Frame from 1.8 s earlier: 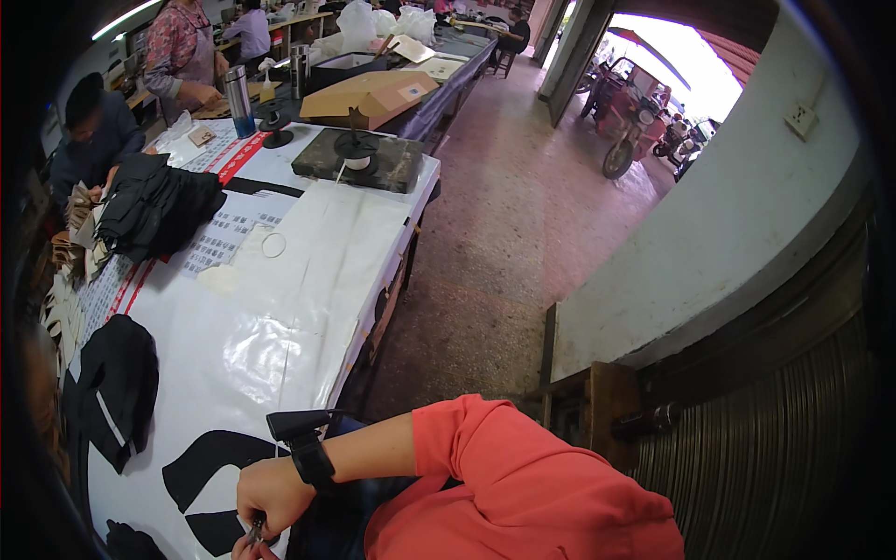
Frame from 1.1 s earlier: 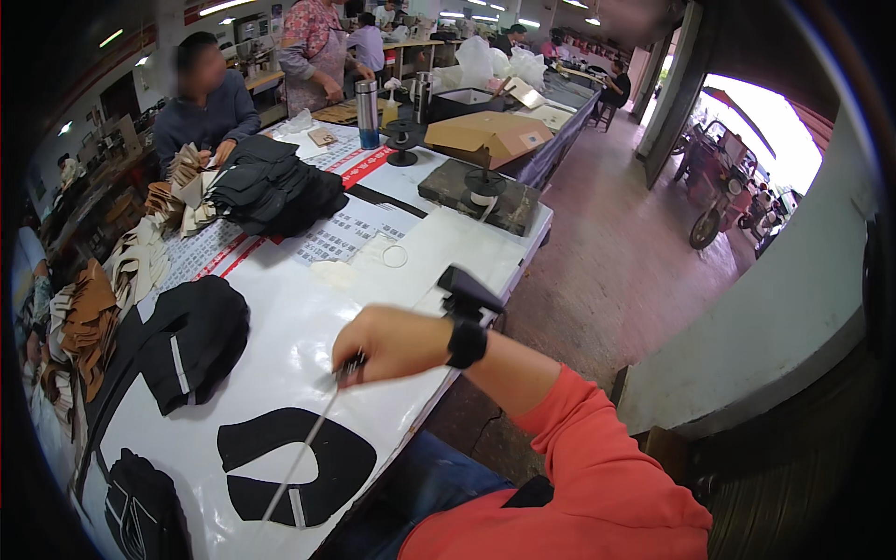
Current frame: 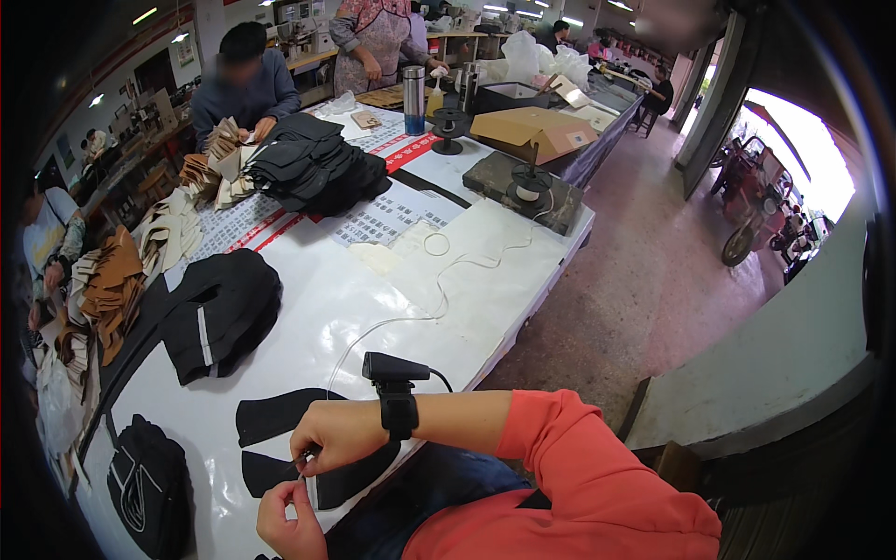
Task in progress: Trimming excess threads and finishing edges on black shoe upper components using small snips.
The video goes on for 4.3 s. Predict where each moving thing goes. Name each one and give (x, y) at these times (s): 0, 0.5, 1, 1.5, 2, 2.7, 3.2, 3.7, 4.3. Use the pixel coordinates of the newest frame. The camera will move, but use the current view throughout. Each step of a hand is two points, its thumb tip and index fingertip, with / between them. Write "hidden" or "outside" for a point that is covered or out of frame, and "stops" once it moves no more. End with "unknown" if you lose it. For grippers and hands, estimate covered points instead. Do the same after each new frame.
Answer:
black U-shaped shoe upper: (287, 441) (287, 441) (315, 462) (331, 477) (326, 483) (328, 480) (342, 480) (339, 469) (344, 463)
small metal thread snips: (305, 456) (295, 408) (302, 369) (284, 431) (296, 462) (287, 451) (294, 459) (347, 473) (368, 489)
thin white reinforcing tape: (301, 475) (289, 437) (298, 400) (298, 464) (313, 490) (307, 483) (302, 470) (315, 464) (324, 470)
left hand: (298, 485)/(293, 484) (299, 510)/(294, 511) (331, 519)/(300, 495) (342, 526)/(311, 504) (338, 528)/(304, 513) (339, 522)/(316, 502) (321, 499)/(314, 485) (312, 498)/(308, 481) (313, 497)/(309, 483)
right hand: (311, 474)/(307, 466) (299, 423)/(297, 419) (303, 383)/(307, 376) (295, 445)/(300, 437) (307, 472)/(310, 465) (299, 464)/(300, 454) (301, 462)/(297, 450) (367, 461)/(329, 458) (386, 478)/(351, 473)

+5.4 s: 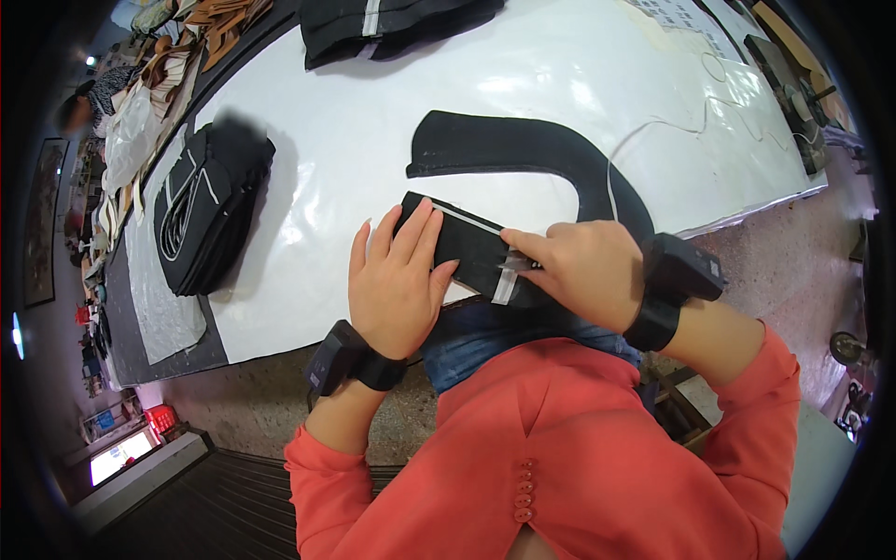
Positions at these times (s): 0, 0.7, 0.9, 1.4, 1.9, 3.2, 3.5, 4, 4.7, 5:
black U-shaped shoe upper: (525, 217) (512, 221) (512, 219) (507, 216) (506, 212) (504, 214) (504, 212) (502, 207) (504, 199) (503, 199)
small metal thread snips: (521, 263) (542, 213) (544, 208) (537, 207) (551, 203) (552, 181) (551, 175) (549, 186) (551, 200) (549, 193)
thin white reinforcing tape: (470, 218) (505, 238) (508, 235) (504, 233) (505, 234) (544, 216) (551, 210) (542, 222) stops
left hand: (441, 265)/(436, 214) (506, 288)/(509, 248) (506, 285)/(509, 248) (501, 281)/(506, 246) (519, 274)/(528, 250) (539, 260)/(562, 235) (539, 259)/(563, 233) (526, 270)/(548, 253) (519, 271)/(535, 263) (526, 268)/(546, 251)
right hand: (531, 272)/(515, 235) (535, 225)/(563, 243) (544, 227)/(563, 236) (547, 221)/(553, 218) (556, 222)/(560, 217) (570, 199)/(572, 193) (567, 194)/(570, 187) (561, 205)/(566, 197) (562, 219)/(568, 216) (562, 212)/(572, 204)

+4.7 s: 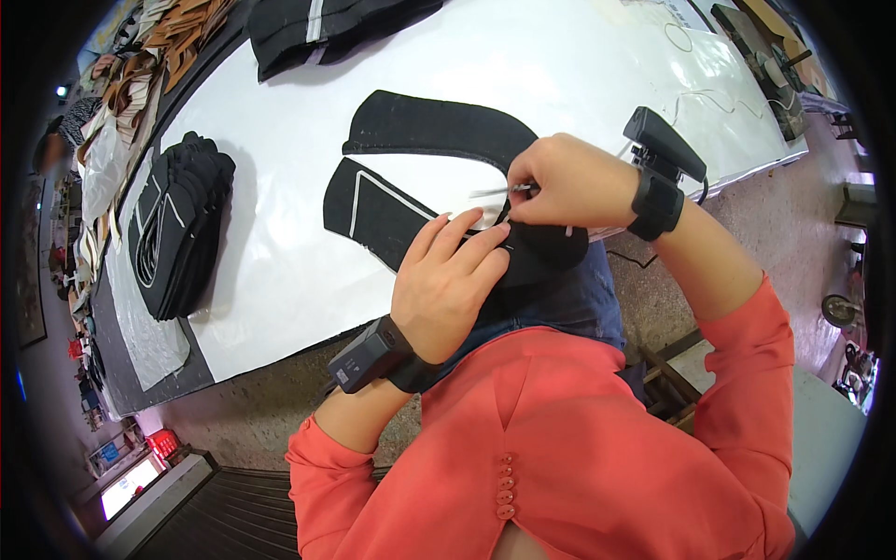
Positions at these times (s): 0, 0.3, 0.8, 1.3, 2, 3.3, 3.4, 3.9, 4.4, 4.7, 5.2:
black U-shaped shoe upper: (459, 193) (459, 194) (455, 196) (456, 193) (451, 196) (445, 199) (444, 200) (440, 187) (446, 189) stops
small metal thread snips: (510, 189) (506, 182) (512, 180) (509, 178) (499, 162) (497, 200) (495, 202) (496, 179) (491, 189) (489, 200) (492, 206)
thin white reinforcing tape: (501, 221) (503, 216) (507, 216) (509, 207) (506, 193) (487, 231) (486, 233) (491, 207) (488, 227) (482, 231) (482, 233)
left hand: (481, 265)/(497, 255) (488, 261)/(507, 242) (485, 263)/(503, 249) (492, 256)/(511, 239) (497, 251)/(513, 237) (477, 284)/(495, 261) (481, 283)/(497, 262) (490, 268)/(503, 243) (490, 286)/(496, 251) (474, 288)/(490, 257) (468, 294)/(487, 261)
right hand: (522, 208)/(529, 204) (521, 200)/(532, 191) (524, 200)/(530, 192) (526, 198)/(531, 186) (517, 179)/(520, 166) (509, 216)/(511, 208) (508, 215)/(511, 207) (506, 197)/(507, 182) (496, 206)/(499, 192) (489, 217)/(496, 200) (496, 226)/(510, 207)

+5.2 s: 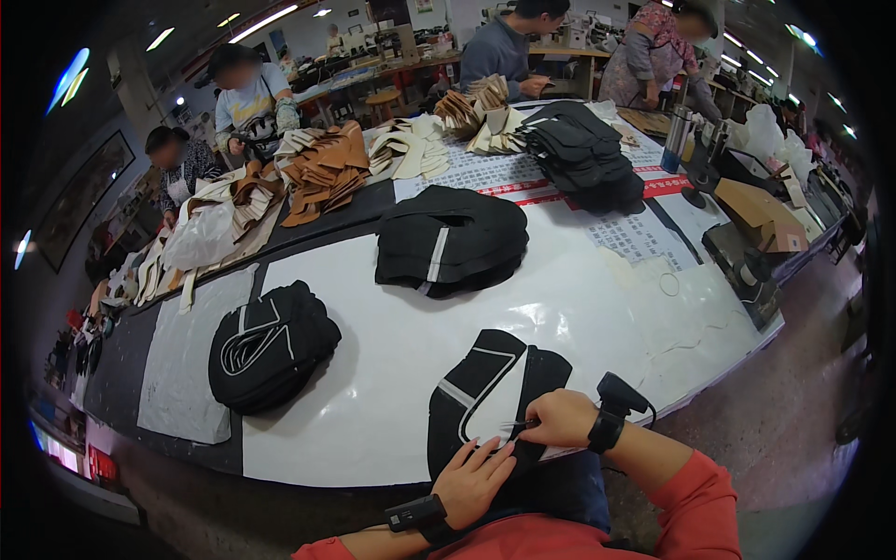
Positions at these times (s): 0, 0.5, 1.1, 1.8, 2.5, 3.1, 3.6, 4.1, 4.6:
small metal thread snips: (521, 424) (519, 423) (514, 418) (510, 423) (511, 425) (522, 415) (525, 417) (524, 416) (521, 406)
right hand: (522, 437)/(533, 426) (524, 435)/(530, 427) (518, 430)/(522, 422) (518, 433)/(518, 427) (516, 437)/(518, 429) (524, 430)/(530, 423) (531, 431)/(534, 425) (529, 428)/(536, 422) (524, 419)/(530, 411)

